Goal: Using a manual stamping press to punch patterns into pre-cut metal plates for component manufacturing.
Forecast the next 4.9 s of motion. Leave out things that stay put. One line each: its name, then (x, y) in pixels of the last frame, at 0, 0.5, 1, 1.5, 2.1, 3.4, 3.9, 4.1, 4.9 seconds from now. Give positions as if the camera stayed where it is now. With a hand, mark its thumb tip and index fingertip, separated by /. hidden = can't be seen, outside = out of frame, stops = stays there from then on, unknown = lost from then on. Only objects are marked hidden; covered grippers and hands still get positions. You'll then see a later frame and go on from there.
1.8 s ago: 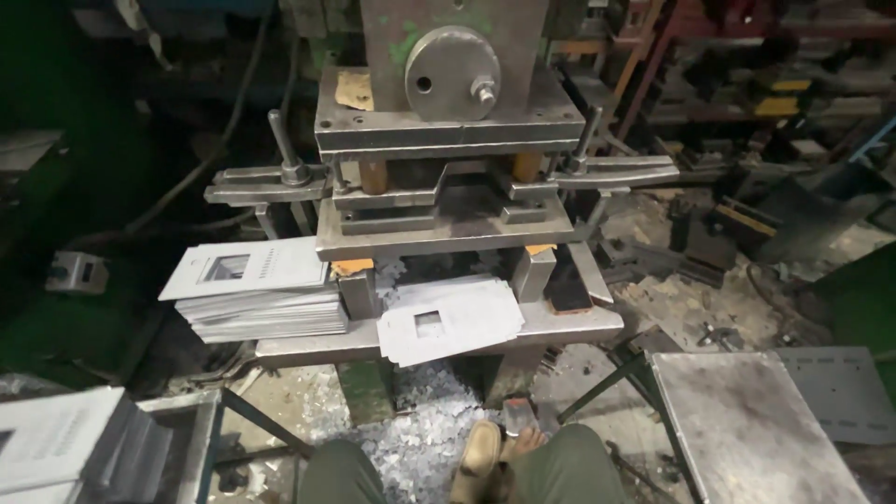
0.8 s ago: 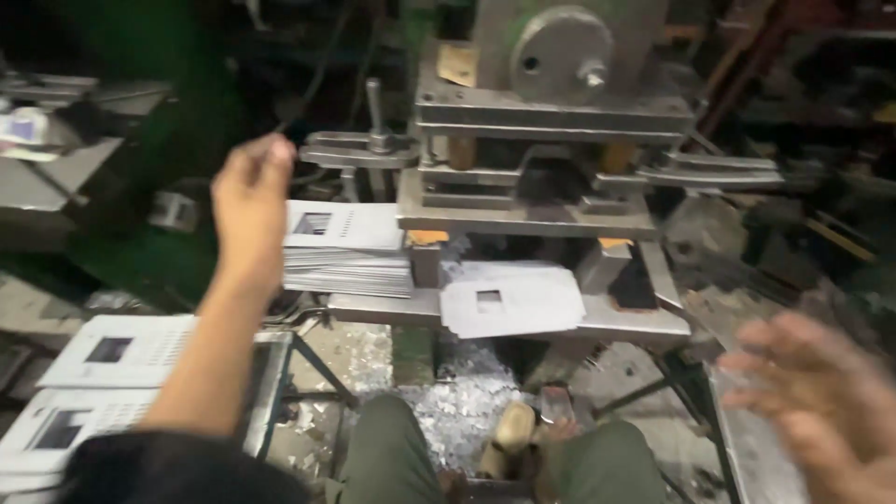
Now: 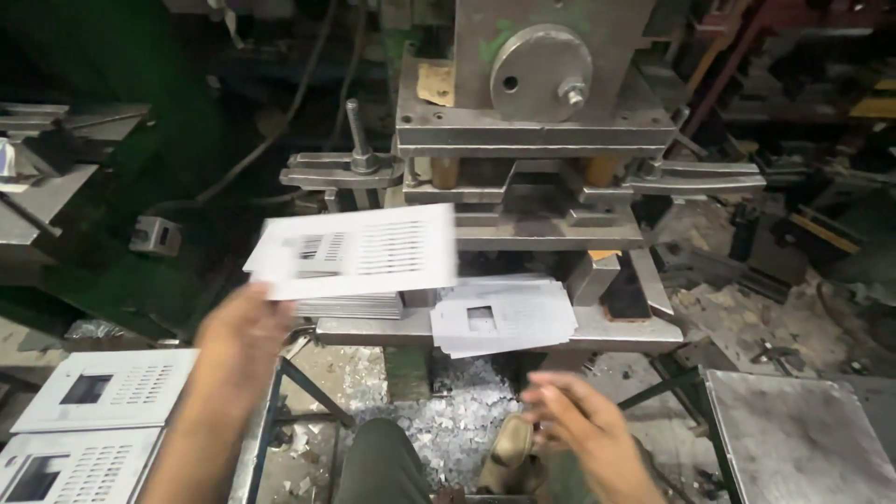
gray metal plate with window and vents: (358, 252) (539, 217) (552, 206) (547, 192) (538, 185) (529, 193) (497, 307) stops
gray metal plate with window and vents: (311, 245) (311, 245) (311, 245) (311, 245) (311, 245) (311, 245) (311, 245) (294, 273) (257, 247)
left hand: (260, 285)/(279, 281) (441, 233)/(457, 234) (382, 294)/(339, 246) (384, 314)/(343, 249) (382, 316)/(342, 252) (375, 315)/(337, 254) (264, 263)/(234, 275) (241, 274)/(231, 273) (178, 271)/(185, 275)
right hand: (553, 395)/(537, 379) (519, 228)/(506, 232) (534, 226)/(524, 226) (542, 218)/(533, 219) (530, 206)/(523, 199) (525, 206)/(519, 200) (532, 335)/(522, 341) (522, 342)/(512, 353) (546, 383)/(534, 391)

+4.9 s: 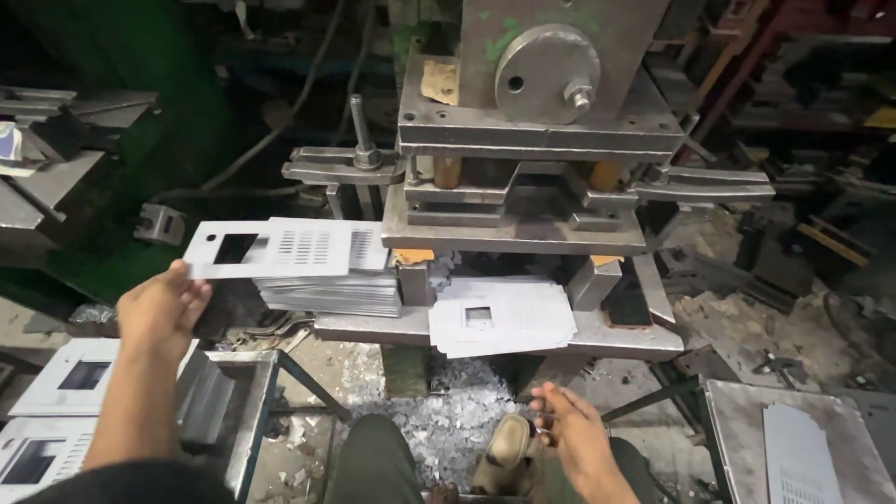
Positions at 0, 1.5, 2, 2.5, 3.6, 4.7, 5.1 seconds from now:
gray metal plate with window and vents: (266, 249) (540, 189) (542, 185) (537, 187) (513, 292) (491, 314) (491, 314)
gray metal plate with window and vents: (357, 246) (357, 246) (357, 246) (357, 246) (357, 246) (250, 257) (506, 244)
left hand: (183, 266)/(190, 270) (365, 277)/(325, 245) (364, 278)/(323, 246) (363, 276)/(323, 244) (299, 250)/(265, 234) (234, 331)/(246, 324) (421, 254)/(435, 262)
right hand: (550, 388)/(538, 396) (533, 208)/(525, 207) (526, 211)/(518, 210) (524, 209)/(515, 212) (538, 329)/(531, 334) (517, 356)/(501, 368) (515, 287)/(500, 289)

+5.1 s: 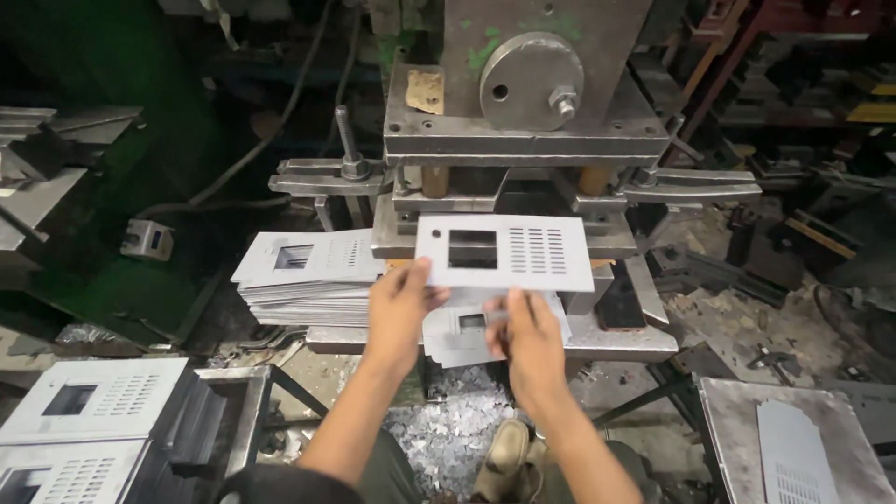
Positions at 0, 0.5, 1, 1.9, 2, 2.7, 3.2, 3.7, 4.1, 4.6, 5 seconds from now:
gray metal plate with window and vents: (504, 252) (533, 192) (535, 191) (528, 198) (532, 195) (492, 319) stops
gray metal plate with window and vents: (308, 256) (308, 256) (308, 256) (308, 256) (308, 256) (291, 285) (472, 300) (537, 206) (530, 193) stops
left hand: (419, 262)/(433, 269) (362, 257)/(357, 253) (351, 281)/(312, 254) (356, 291)/(314, 255) (355, 292)/(312, 256) (256, 310)/(268, 280) (407, 337)/(401, 278) (357, 317)/(322, 253) (355, 318)/(321, 255) stops
right hand: (514, 294)/(499, 296) (516, 213)/(509, 208) (522, 216)/(516, 209) (526, 209)/(519, 204) (525, 219)/(525, 225) (504, 361)/(492, 370) (487, 318)/(478, 315) (539, 225)/(528, 231) (523, 212)/(511, 214) stops

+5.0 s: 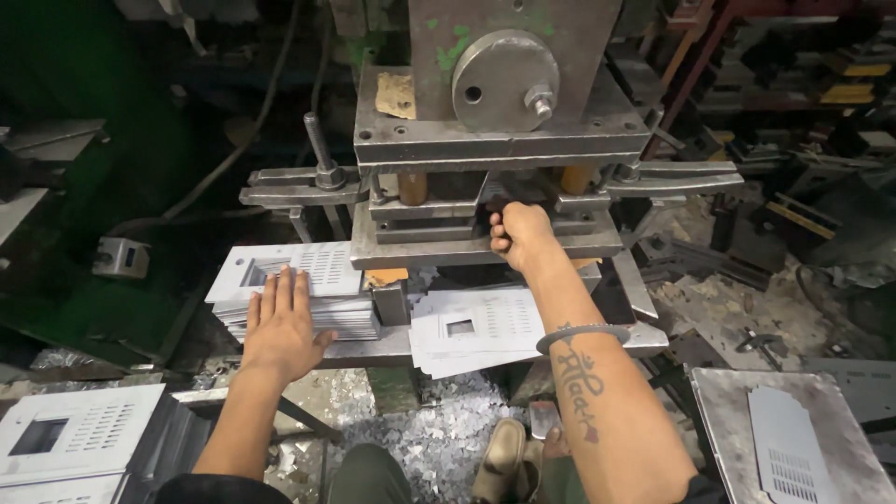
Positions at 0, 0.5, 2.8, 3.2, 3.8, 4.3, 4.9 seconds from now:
gray metal plate with window and vents: (511, 192) (508, 202) (504, 333) stops
gray metal plate with window and vents: (284, 270) (284, 270) (284, 270) (295, 283) (298, 280) (289, 287) (404, 278)
left hand: (333, 334)/(295, 270) (334, 326)/(297, 271) (315, 336)/(291, 278) (235, 298)/(201, 298) (204, 318)/(208, 325) (207, 323)/(216, 337) (296, 301)/(318, 302)

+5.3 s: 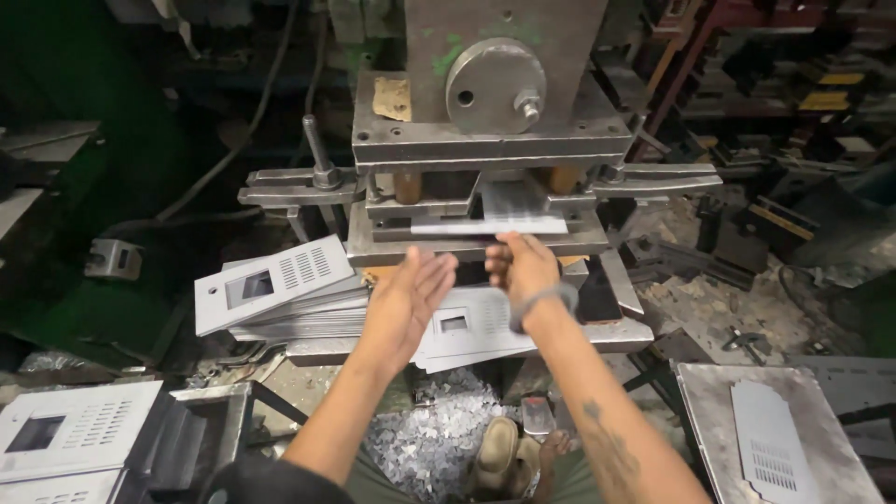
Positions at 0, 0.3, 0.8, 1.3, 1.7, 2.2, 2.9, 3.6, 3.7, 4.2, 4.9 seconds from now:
gray metal plate with window and vents: (489, 225) (504, 197) (500, 196) (498, 198) (497, 206) (482, 291) (470, 323) stops
gray metal plate with window and vents: (273, 283) (273, 283) (273, 283) (276, 283) (268, 284) (262, 288) (257, 289) (468, 263) (488, 249) (498, 199) (498, 196)
left hand: (403, 250)/(433, 253) (405, 340)/(423, 337) (302, 379)/(320, 376) (207, 315)/(212, 332) (198, 318)/(207, 333) (170, 332)/(194, 340) (158, 341)/(174, 341) (373, 284)/(394, 285) (403, 266)/(424, 270) (359, 357)/(375, 355) (191, 323)/(200, 335)
right hand: (512, 236)/(501, 238) (504, 212)/(493, 210) (493, 216)/(488, 211) (493, 213)/(487, 211) (496, 214)/(491, 213) (514, 323)/(506, 331) (562, 332)/(593, 306) (482, 316)/(472, 313) (494, 281)/(484, 279) (492, 214)/(481, 211) (490, 215)/(482, 218)

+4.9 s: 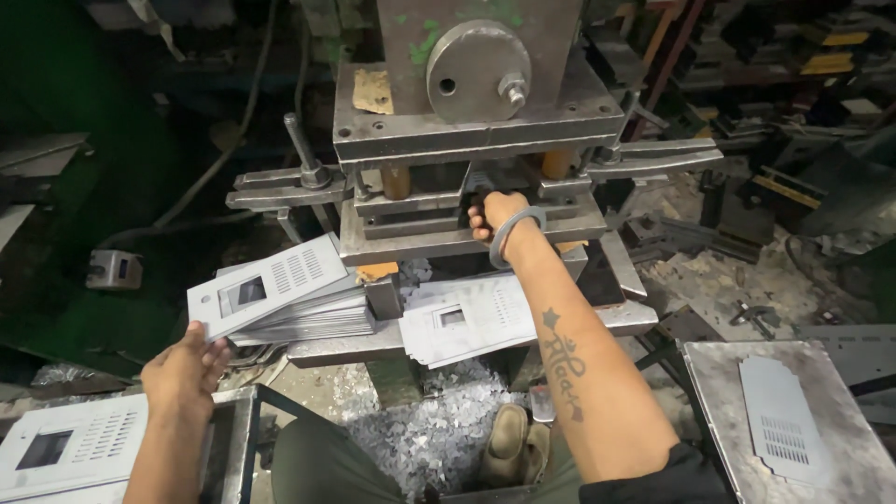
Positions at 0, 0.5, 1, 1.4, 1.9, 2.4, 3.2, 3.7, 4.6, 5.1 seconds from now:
gray metal plate with window and vents: (493, 185) (491, 193) (485, 238) (473, 317) (473, 317) (473, 317) (473, 317) (473, 317) hidden hidden
gray metal plate with window and vents: (267, 286) (255, 292) (218, 312) (399, 275) (500, 182) (497, 189) (494, 194) (499, 183) (475, 313) (475, 313)
gray metal plate with window and vents: hidden hidden (270, 288) (270, 288) (270, 288) (270, 288) (266, 288) (237, 318) (474, 209) (487, 193)
left hand: (192, 326)/(203, 337) (166, 349)/(181, 349) (145, 384)/(160, 377) (306, 320)/(323, 314) (402, 278)/(421, 279) (220, 383)/(250, 382) (181, 331)/(202, 340) (161, 371)/(175, 369) (407, 243)/(429, 244) (300, 348)/(312, 345)
right hand: (487, 204)/(480, 208) (490, 205)/(480, 206) (521, 261)/(513, 265) (513, 343)/(503, 356) (482, 194)/(471, 203) (495, 205)/(487, 204) (486, 207)/(478, 209) (499, 200)/(491, 203) (490, 204)/(479, 207) (489, 201)/(484, 202)

